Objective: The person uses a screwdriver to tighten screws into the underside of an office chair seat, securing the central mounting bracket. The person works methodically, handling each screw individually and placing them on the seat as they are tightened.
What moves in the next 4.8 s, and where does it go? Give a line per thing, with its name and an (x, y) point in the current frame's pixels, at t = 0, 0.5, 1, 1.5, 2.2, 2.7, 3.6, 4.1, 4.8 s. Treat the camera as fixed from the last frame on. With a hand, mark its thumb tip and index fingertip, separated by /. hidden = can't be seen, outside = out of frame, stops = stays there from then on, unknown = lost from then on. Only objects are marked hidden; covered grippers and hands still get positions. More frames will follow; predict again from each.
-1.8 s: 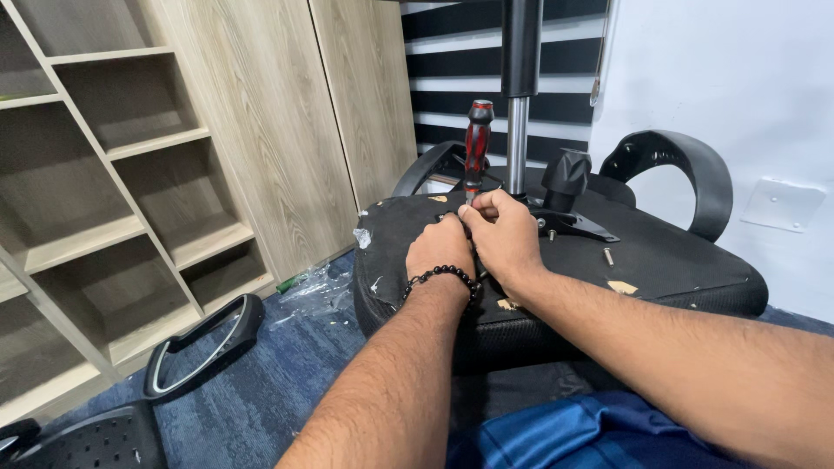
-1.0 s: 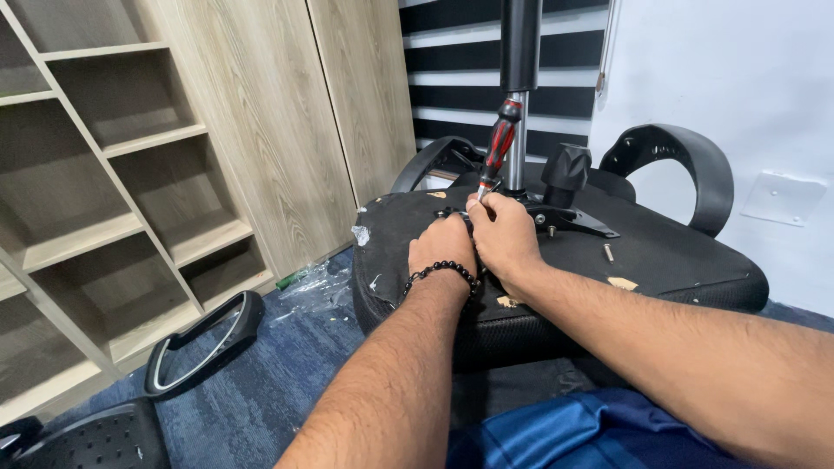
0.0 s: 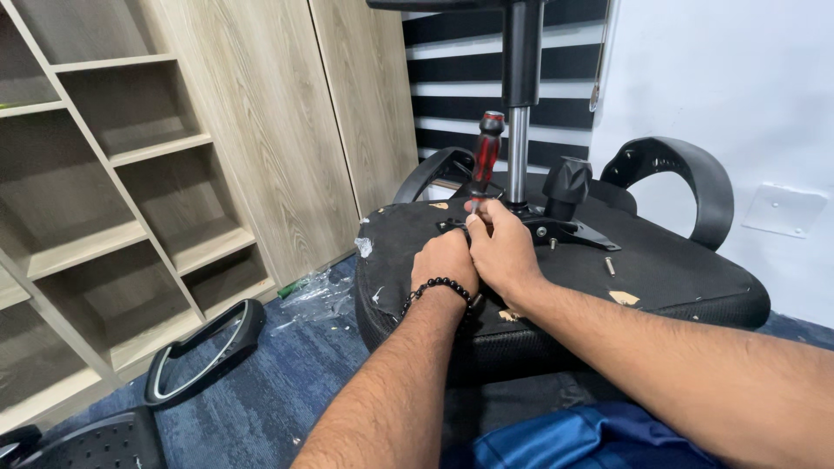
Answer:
red and black screwdriver: (482, 171) (498, 172) (499, 178) (475, 171) (477, 172) (492, 175) (473, 170) (476, 171) (506, 179)
right hand: (470, 218)/(467, 209) (474, 218)/(477, 211) (475, 226)/(479, 212) (465, 222)/(475, 211) (468, 215)/(462, 223) (466, 219)/(477, 214) (463, 216)/(459, 227) (465, 222)/(464, 212) (470, 218)/(486, 209)

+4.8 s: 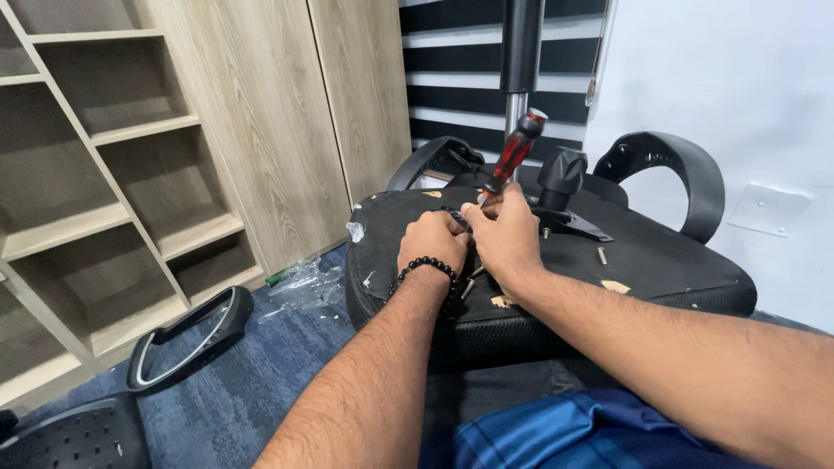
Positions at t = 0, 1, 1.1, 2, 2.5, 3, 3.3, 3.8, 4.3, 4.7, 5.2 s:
red and black screwdriver: (504, 168) (473, 156) (478, 156) (475, 153) (484, 155) (493, 158) (468, 155) (474, 153) (489, 155) (485, 155) (457, 154)
right hand: (467, 207)/(483, 198) (461, 204)/(458, 212) (464, 206)/(464, 218) (463, 210)/(461, 200) (466, 211)/(461, 202) (464, 210)/(466, 203) (461, 213)/(467, 203) (461, 206)/(461, 201) (470, 205)/(466, 202) (466, 207)/(475, 200) (456, 207)/(453, 204)

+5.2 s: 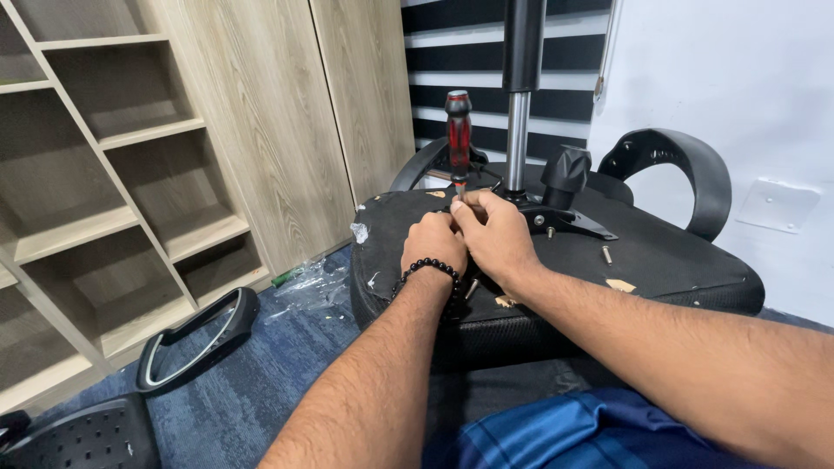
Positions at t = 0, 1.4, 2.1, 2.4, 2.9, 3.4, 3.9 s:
red and black screwdriver: (459, 155) (488, 158) (477, 156) (483, 155) (496, 157) stops
right hand: (458, 208)/(455, 205) (466, 210)/(465, 207) (461, 210)/(459, 203) (466, 209)/(467, 221) (472, 207)/(470, 202) (470, 204)/(477, 196) (471, 205)/(472, 211)

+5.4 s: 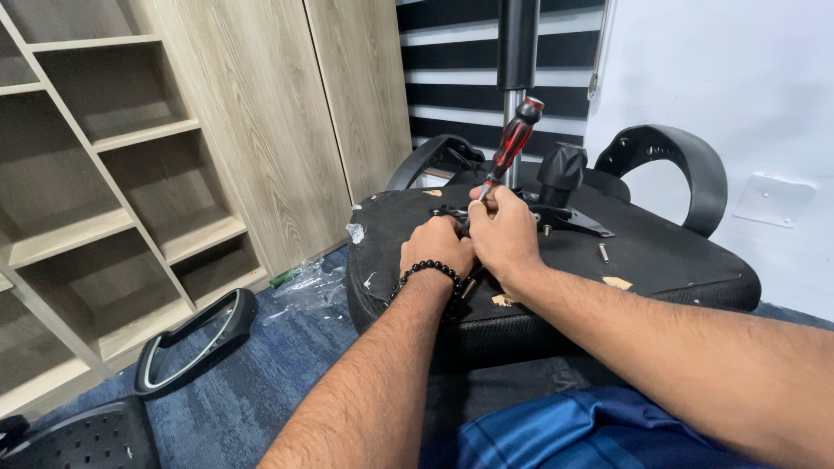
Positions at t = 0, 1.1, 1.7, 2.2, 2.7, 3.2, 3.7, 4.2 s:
red and black screwdriver: (503, 159) (505, 159) (508, 160) (492, 161) (457, 159) (458, 153) (452, 157) (468, 150)
left hand: (468, 240)/(462, 233) (469, 233)/(461, 228) (465, 240)/(465, 228) (460, 236)/(456, 232) (460, 232)/(454, 225) (457, 228)/(453, 230) (456, 228)/(453, 226) (465, 235)/(462, 228)
right hand: (475, 204)/(473, 196) (473, 198)/(468, 200) (473, 199)/(469, 204) (458, 206)/(471, 191) (451, 206)/(457, 212) (452, 203)/(451, 211) (452, 202)/(457, 201) (463, 198)/(459, 202)

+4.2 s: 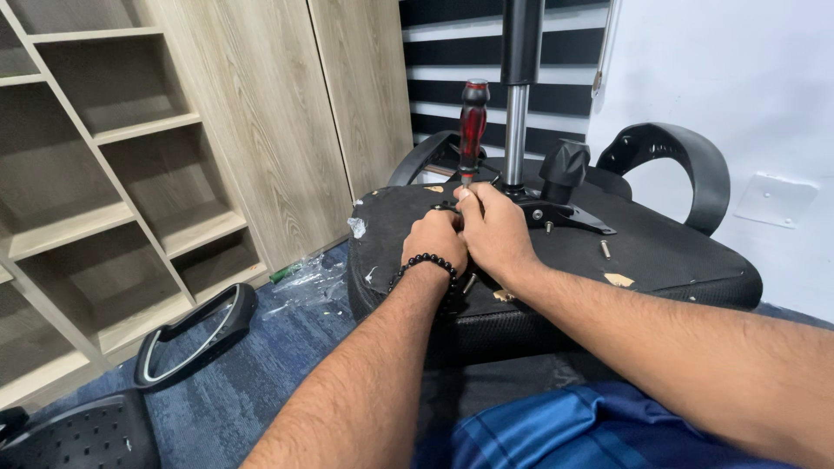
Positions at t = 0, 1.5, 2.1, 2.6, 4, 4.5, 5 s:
red and black screwdriver: (469, 146) (484, 150) (504, 152) (509, 154) (492, 152) (478, 150) (460, 144)
right hand: (464, 194)/(460, 198) (465, 201)/(465, 198) (473, 200)/(477, 192) (474, 201)/(471, 195) (463, 204)/(473, 191) (458, 204)/(461, 214) (456, 200)/(451, 209)

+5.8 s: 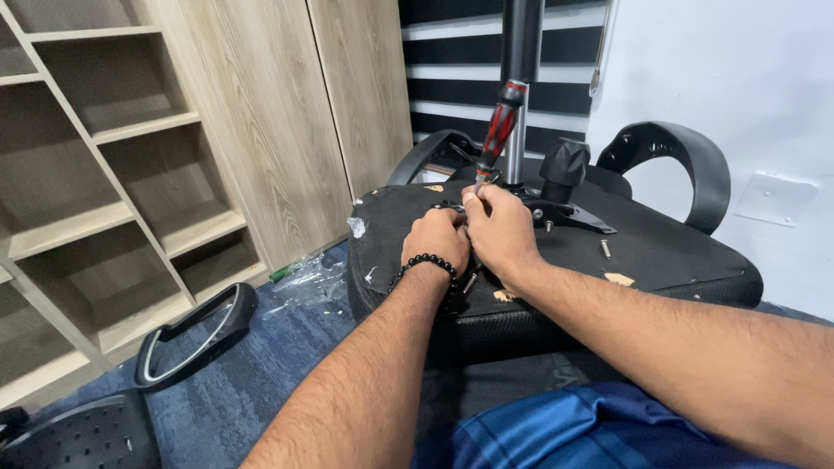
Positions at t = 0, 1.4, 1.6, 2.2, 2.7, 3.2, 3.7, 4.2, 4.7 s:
red and black screwdriver: (493, 147) (492, 152) (488, 152) (493, 150) (505, 153) (500, 152) (475, 149) (499, 150) (479, 155)

